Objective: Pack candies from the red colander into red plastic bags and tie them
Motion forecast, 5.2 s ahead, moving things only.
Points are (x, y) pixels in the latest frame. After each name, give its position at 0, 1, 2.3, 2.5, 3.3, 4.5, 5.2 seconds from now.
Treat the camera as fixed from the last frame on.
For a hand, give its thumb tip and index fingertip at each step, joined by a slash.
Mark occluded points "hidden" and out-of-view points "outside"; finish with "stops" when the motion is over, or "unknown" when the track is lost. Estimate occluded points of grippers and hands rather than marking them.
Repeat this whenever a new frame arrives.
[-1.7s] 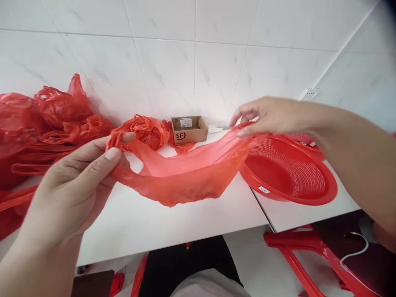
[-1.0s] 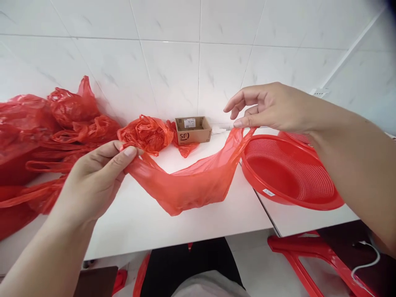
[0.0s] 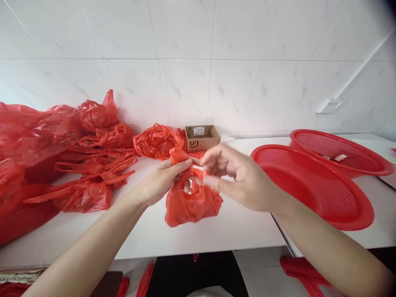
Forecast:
filled red plastic bag: (193, 203) (202, 196) (203, 192) (201, 193) (198, 178) (195, 175) (200, 177)
left hand: (193, 162)/(197, 176) (176, 198)/(181, 208) (186, 185)/(190, 180) (186, 184)/(189, 180) (185, 174)/(184, 168) (186, 174)/(187, 184) (180, 167)/(178, 166)
right hand: (205, 181)/(202, 170) (217, 163)/(215, 169) (204, 178)/(207, 182) (208, 175)/(210, 180) (205, 172)/(210, 174) (212, 166)/(219, 171) (214, 165)/(218, 169)

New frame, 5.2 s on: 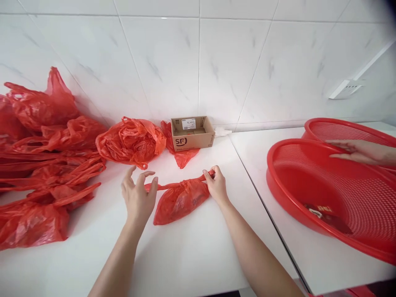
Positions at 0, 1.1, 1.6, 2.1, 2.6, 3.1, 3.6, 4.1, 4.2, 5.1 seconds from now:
filled red plastic bag: (183, 200) (113, 248) outside (8, 273) (5, 271) stops
left hand: (159, 179)/(158, 176) (120, 224)/(120, 229) outside/(1, 251) (31, 229)/(30, 210) (56, 225)/(56, 202) (73, 230)/(71, 200) (136, 263)/(136, 213) (180, 213)/(182, 192) (175, 203)/(173, 184) (148, 186)/(142, 171)
right hand: (206, 171)/(211, 176) (207, 172)/(210, 172) (206, 174)/(209, 173) (206, 174)/(208, 173) (206, 174)/(208, 173) (205, 174)/(208, 173) (206, 174)/(208, 174) (200, 178)/(200, 179) (193, 180)/(191, 180) (146, 172)/(146, 166)

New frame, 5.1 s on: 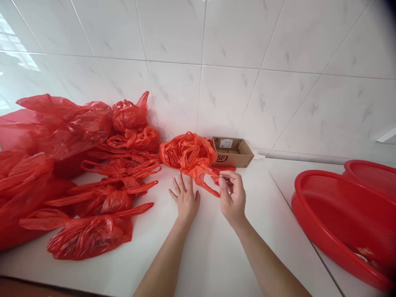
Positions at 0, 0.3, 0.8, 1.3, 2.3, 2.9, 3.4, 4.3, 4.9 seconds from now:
red plastic bag: (202, 173) (227, 212) (236, 224) (238, 220) (215, 241) (224, 242) (234, 238) stops
left hand: (195, 192)/(192, 177) (195, 192)/(195, 182) (202, 214)/(201, 201) (219, 216)/(218, 207) (177, 225)/(178, 215) (220, 235)/(221, 233) (193, 224)/(206, 216) (200, 213)/(202, 194) (199, 255)/(207, 235)
right hand: (224, 179)/(222, 174) (260, 213)/(257, 207) (298, 241)/(293, 239) (282, 257)/(275, 249) (253, 245)/(254, 254) (254, 255)/(241, 237) (268, 241)/(255, 233) (262, 292)/(237, 267) (255, 250)/(242, 227)

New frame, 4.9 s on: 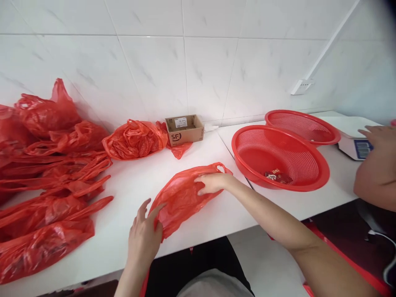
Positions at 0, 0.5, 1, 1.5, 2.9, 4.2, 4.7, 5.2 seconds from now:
red plastic bag: (186, 196) (209, 226) (208, 221) (207, 215) (182, 201) stops
dark red candy packet with white label: (272, 177) (273, 175) (265, 152) (211, 192) (193, 207) (191, 215) hidden hidden
left hand: (157, 220)/(165, 204) (169, 222)/(173, 204) (169, 215)/(167, 198) (177, 215)/(173, 196) (186, 219)/(195, 206) (183, 213)/(192, 207) unknown
right hand: (199, 199)/(193, 187) (271, 181)/(264, 171) (256, 157)/(257, 152) (209, 196)/(204, 196) (208, 221)/(195, 234) (205, 167)/(197, 174) (203, 131)/(205, 128) (207, 133)/(211, 131)

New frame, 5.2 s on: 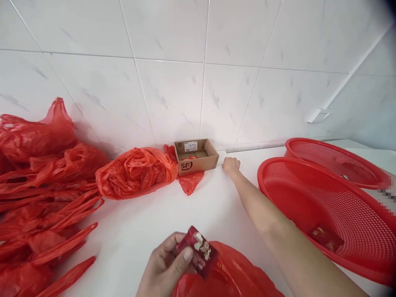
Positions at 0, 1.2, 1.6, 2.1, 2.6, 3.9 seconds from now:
white tissue: (223, 157) (194, 216) (209, 214) (199, 217) (209, 212) (207, 220)
right hand: (222, 160)/(225, 158) (189, 209)/(187, 214) (205, 194)/(201, 197) (193, 207)/(192, 208) (205, 198)/(198, 192) (201, 200)/(197, 209)

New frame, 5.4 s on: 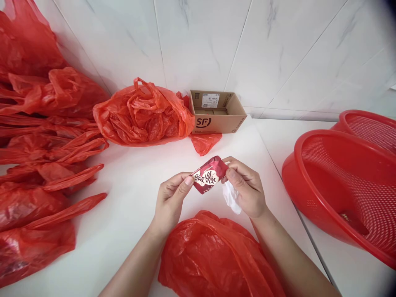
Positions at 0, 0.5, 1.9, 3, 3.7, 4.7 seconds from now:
dark red candy packet with white label: (209, 175) (201, 197) (203, 199) (211, 190) hidden hidden
white tissue: (231, 196) (227, 205) (225, 206) (229, 201) (246, 146) (202, 179)
left hand: (191, 177)/(201, 181) (197, 181)/(197, 190) (203, 186)/(200, 189) (204, 186)/(206, 187) (199, 174)/(204, 172) (200, 176)/(211, 190)
right hand: (228, 170)/(225, 185) (216, 181)/(218, 197) (214, 183)/(219, 199) (225, 173)/(227, 189) (237, 117)/(230, 125) (208, 180)/(209, 192)

